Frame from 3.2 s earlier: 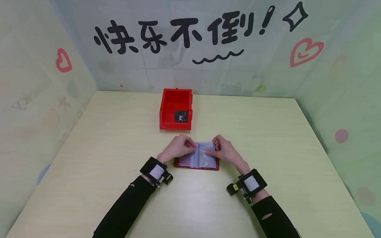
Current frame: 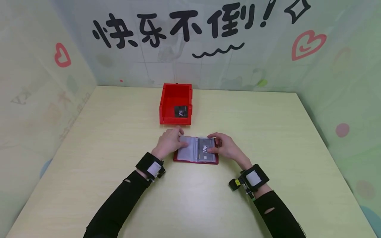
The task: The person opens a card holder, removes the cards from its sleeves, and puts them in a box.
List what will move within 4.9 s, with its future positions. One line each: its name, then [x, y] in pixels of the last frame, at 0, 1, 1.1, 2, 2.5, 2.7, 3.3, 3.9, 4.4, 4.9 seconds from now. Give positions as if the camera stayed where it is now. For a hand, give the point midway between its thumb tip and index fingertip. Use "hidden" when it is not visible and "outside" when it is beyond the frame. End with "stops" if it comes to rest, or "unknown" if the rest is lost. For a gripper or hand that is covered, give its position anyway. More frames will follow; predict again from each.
black VIP card: [206, 150] [206, 150] [206, 150] [206, 150] [202, 149] [201, 149] [192, 148] [191, 147] [191, 147] [187, 143]
left hand: [184, 139] [196, 140] [196, 140] [195, 144] [195, 148] [195, 148] [191, 143] [191, 141] [190, 141] [186, 136]

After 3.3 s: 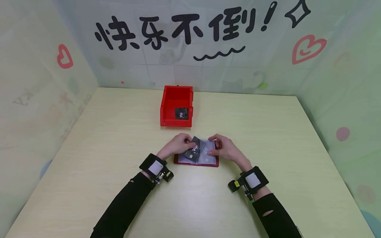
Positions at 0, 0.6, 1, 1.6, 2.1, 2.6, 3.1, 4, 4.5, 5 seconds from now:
black VIP card: [193, 149] [192, 149] [191, 149] [187, 145] [183, 127] [181, 115] [182, 109] [182, 113] stops
left hand: [192, 144] [192, 143] [190, 142] [186, 138] [181, 120] [176, 109] [177, 104] [180, 113] [182, 115] [184, 115]

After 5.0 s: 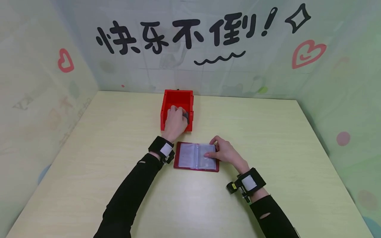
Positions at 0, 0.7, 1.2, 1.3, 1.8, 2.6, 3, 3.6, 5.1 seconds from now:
left hand: [184, 119] [196, 152] [197, 154] [197, 154] [196, 149] [196, 148] [191, 146] [187, 144] [197, 144]

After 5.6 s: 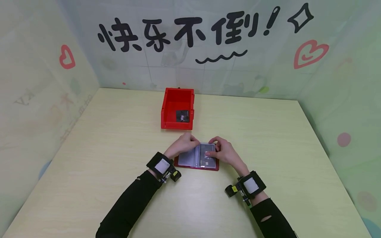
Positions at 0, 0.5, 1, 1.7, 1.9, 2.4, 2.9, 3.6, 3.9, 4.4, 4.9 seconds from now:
black VIP card: [208, 156] [208, 156] [208, 156] [208, 155] [208, 155] [204, 154] [199, 152] [190, 146] [189, 138] [182, 123] [183, 111]
left hand: [197, 144] [198, 143] [198, 144] [196, 149] [197, 148] [197, 149] [194, 147] [190, 138] [187, 132] [179, 115] [177, 106]

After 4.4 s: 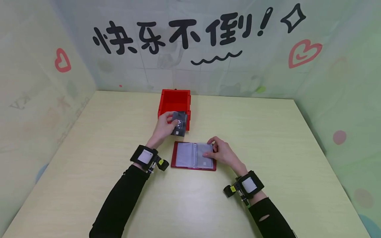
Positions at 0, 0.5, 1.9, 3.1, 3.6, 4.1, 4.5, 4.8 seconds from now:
black VIP card: [179, 124] [179, 113] [181, 117] stops
left hand: [176, 117] [174, 107] [178, 117] [186, 128] [195, 149] [196, 150] [192, 149] [190, 146]
right hand: [203, 148] [203, 149] [203, 148] [203, 149] [203, 148] [204, 146] [202, 145] [197, 143]

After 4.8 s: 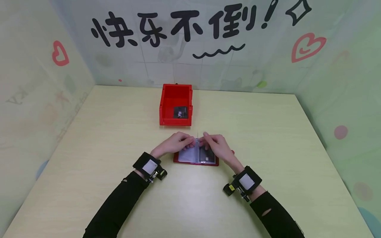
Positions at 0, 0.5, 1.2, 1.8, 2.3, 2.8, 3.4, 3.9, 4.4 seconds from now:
right hand: [199, 139] [196, 142] [206, 145] stops

